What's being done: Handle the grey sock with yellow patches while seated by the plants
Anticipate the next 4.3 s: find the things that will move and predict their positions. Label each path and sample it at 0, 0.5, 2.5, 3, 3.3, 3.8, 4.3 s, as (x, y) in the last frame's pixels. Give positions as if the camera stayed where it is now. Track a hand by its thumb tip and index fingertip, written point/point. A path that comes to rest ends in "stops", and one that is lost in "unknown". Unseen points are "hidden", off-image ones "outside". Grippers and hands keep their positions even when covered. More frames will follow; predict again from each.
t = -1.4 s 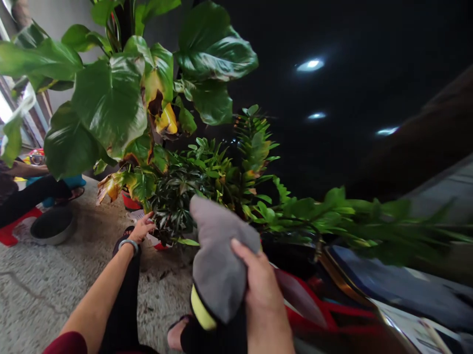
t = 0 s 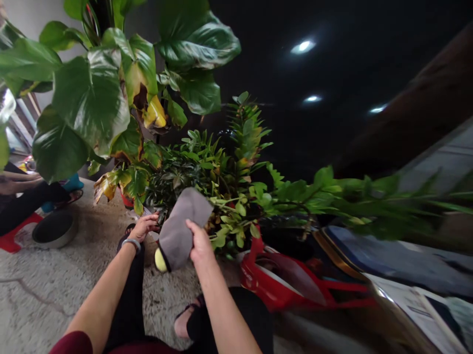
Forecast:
grey sock with yellow patches: (180, 230) (170, 213) hidden (272, 268) (236, 310) (226, 320) (203, 297)
left hand: (158, 224)/(159, 219) (161, 223)/(163, 218) (175, 239)/(178, 233) (174, 238)/(177, 232) (173, 235)/(175, 231) (174, 237)/(175, 235) (174, 238)/(177, 235)
right hand: (185, 220)/(185, 220) (170, 212)/(172, 208) unknown

